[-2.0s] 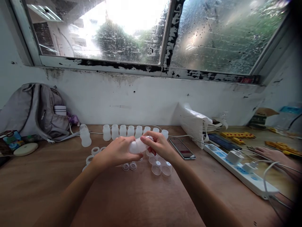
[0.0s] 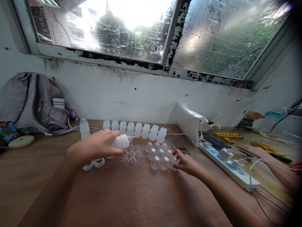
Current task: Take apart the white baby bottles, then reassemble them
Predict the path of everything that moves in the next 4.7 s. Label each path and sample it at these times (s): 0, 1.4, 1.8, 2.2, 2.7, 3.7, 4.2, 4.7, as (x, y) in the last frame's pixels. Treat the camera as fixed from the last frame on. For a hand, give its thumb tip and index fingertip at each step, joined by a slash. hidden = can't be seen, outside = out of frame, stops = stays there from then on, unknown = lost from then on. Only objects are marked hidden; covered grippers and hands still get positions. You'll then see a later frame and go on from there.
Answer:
white baby bottle body: (113, 143) (143, 164) (135, 154) (134, 153) (135, 150) (98, 129) stops
clear bottle cap: (175, 162) hidden (181, 162) stops
white screw ring: (125, 141) (152, 142) (147, 133) (148, 135) (148, 133) (142, 133) (138, 135) (138, 135)
clear silicone nipple: (131, 139) (156, 136) (152, 127) (152, 129) (152, 127) (144, 130) (141, 132) (140, 132)
left hand: (124, 150)/(114, 149) (156, 151)/(156, 158) (151, 145)/(147, 149) (149, 140)/(149, 138) (147, 139)/(148, 135) (99, 125)/(95, 121) (99, 126)/(97, 122) (103, 121)/(99, 114)
right hand: (174, 164)/(172, 157) (155, 146)/(135, 128) (159, 121)/(150, 122) (158, 123)/(157, 126) (157, 121)/(154, 122) (147, 124)/(144, 125) (143, 127)/(140, 127) (141, 127)/(139, 129)

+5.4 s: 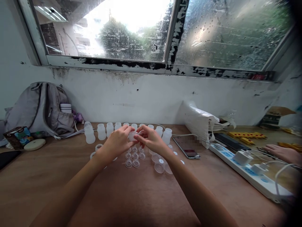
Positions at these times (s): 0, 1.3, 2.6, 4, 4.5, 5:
white baby bottle body: (90, 136) (90, 136) (90, 136) (117, 153) (135, 194) (135, 195)
clear bottle cap: (88, 125) (88, 125) (88, 125) (132, 141) (147, 176) (149, 175)
white screw ring: (133, 136) (134, 174) (110, 166) hidden (112, 165) (112, 165)
white screw ring: (89, 129) (89, 129) (89, 129) (127, 144) (144, 181) (147, 182)
clear silicone nipple: (135, 134) (137, 166) (144, 162) stops
left hand: (139, 140)/(136, 132) (134, 172)/(137, 174) (111, 169)/(110, 161) (117, 152)/(114, 141) (136, 189)/(134, 185) (136, 195)/(135, 187)
right hand: (135, 137)/(137, 135) (137, 170)/(137, 169) (145, 162)/(145, 160) (143, 150)/(141, 141) (142, 160)/(152, 173) (145, 166)/(155, 178)

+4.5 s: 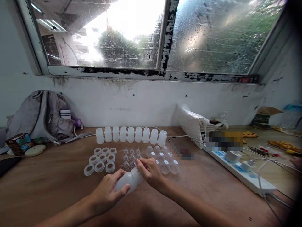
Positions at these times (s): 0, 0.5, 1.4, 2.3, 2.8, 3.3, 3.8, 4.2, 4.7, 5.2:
white baby bottle body: (126, 183) (126, 185) (101, 184) (133, 167) (126, 170) (127, 162) (127, 159) (122, 146) (104, 141) (93, 139)
clear bottle cap: (139, 173) (142, 172) (162, 178) (160, 175) (158, 173) stops
white screw ring: (135, 175) (137, 176) (114, 171) (137, 151) (134, 148) (136, 147) (137, 144) (141, 138) (138, 141) (136, 145)
clear silicone nipple: hidden hidden (119, 166) (141, 146) (138, 143) (141, 144) (141, 140) (144, 136) (142, 139) (139, 143)
left hand: (131, 186)/(130, 183) (130, 190)/(130, 185) (108, 176)/(110, 176) (143, 170)/(142, 168) (124, 170)/(136, 175) (136, 162)/(137, 165) (132, 155)/(136, 160) (124, 148)/(129, 143) unknown
right hand: (137, 160)/(146, 171) (139, 165)/(148, 176) (160, 175)/(162, 170) (133, 145)/(134, 150) (139, 153)/(129, 143) (143, 137)/(143, 142) (144, 138)/(143, 138) (148, 134)/(146, 133) (144, 137)/(142, 136) (141, 140)/(139, 140)

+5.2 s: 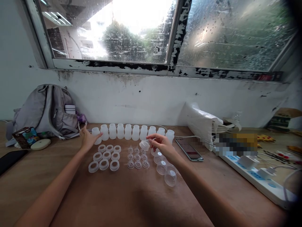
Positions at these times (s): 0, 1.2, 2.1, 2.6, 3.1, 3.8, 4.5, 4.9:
white screw ring: (115, 165) (115, 165) (115, 165) (115, 165) (115, 165) (115, 165) (124, 163) (134, 152)
white screw ring: (144, 145) (133, 155) (130, 160) (106, 141) (91, 151) stops
clear silicone nipple: (146, 165) (146, 165) (146, 165) hidden hidden hidden (145, 162) (138, 153)
clear silicone nipple: (147, 143) (136, 153) (138, 153) (144, 174) (143, 173) (139, 174) stops
left hand: (102, 132)/(89, 124) (138, 163)/(139, 150) (130, 162)/(134, 159) (108, 151)/(111, 146) (96, 150)/(92, 145) (107, 153)/(108, 147) (125, 168)/(127, 160) (136, 156)/(136, 149)
right hand: (149, 139)/(146, 139) (139, 154)/(140, 156) (140, 154)/(139, 152) (146, 177)/(142, 173) (148, 173)/(142, 170) (142, 162)/(139, 159) (147, 163)/(147, 160) (140, 154)/(140, 151)

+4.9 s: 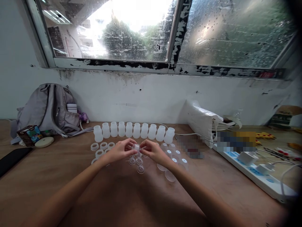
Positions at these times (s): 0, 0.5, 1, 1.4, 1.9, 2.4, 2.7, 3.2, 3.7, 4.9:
white baby bottle body: (98, 134) (98, 134) (98, 134) (98, 134) (98, 134) (98, 134) (98, 134) (98, 134) (96, 129) (131, 149)
white screw ring: (135, 148) (138, 146) (139, 147) (139, 153) (144, 161) (140, 145) (137, 145) (139, 144) (139, 143) (140, 148)
clear silicone nipple: (139, 149) (141, 147) (141, 147) (141, 153) (145, 162) (140, 145) (139, 145) (143, 144) (144, 143) (145, 147)
left hand: (137, 152)/(137, 146) (140, 150)/(138, 142) (141, 153)/(142, 141) (143, 160)/(146, 147) (147, 170)/(152, 155) (141, 152)/(144, 139) (135, 144)/(138, 141) (116, 127)/(114, 122) (101, 128)/(94, 124) (135, 158)/(137, 146)
right hand: (141, 150)/(141, 148) (143, 148)/(140, 143) (141, 147)/(141, 143) (140, 154)/(141, 151) (143, 160)/(143, 154) (145, 144)/(139, 142) (146, 142)/(139, 139) (146, 141)/(147, 144) (146, 140)/(147, 141) (148, 140)/(157, 151)

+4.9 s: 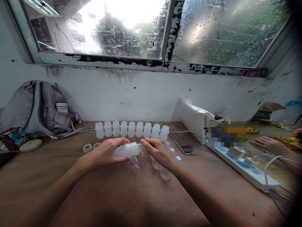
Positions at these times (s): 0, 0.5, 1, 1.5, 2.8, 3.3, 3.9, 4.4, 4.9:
white baby bottle body: (123, 151) (133, 151) (141, 168) (118, 148) (119, 144) (119, 141) (118, 146) (120, 150) (122, 144)
clear bottle cap: (165, 173) (165, 173) (165, 173) (165, 173) (140, 141) (141, 137) (143, 135) stops
white screw ring: (134, 149) (142, 143) (147, 151) (126, 146) (133, 142) (134, 138) (136, 138) stops
clear silicone nipple: (140, 147) (145, 140) (149, 147) (132, 144) (139, 141) (140, 137) (141, 136) stops
left hand: (129, 159)/(131, 146) (139, 153)/(140, 149) (149, 171)/(149, 167) (120, 156)/(117, 148) (124, 153)/(127, 138) (124, 145)/(126, 131) (129, 150)/(128, 138) (128, 139)/(134, 146) (132, 151)/(131, 139)
right hand: (142, 140)/(151, 150) (140, 142)/(138, 143) (138, 151)/(132, 145) (161, 160)/(165, 157) (146, 138)/(147, 148) (146, 135)/(147, 145) (145, 139)/(139, 133) (147, 133)/(140, 129) (146, 137)/(141, 131)

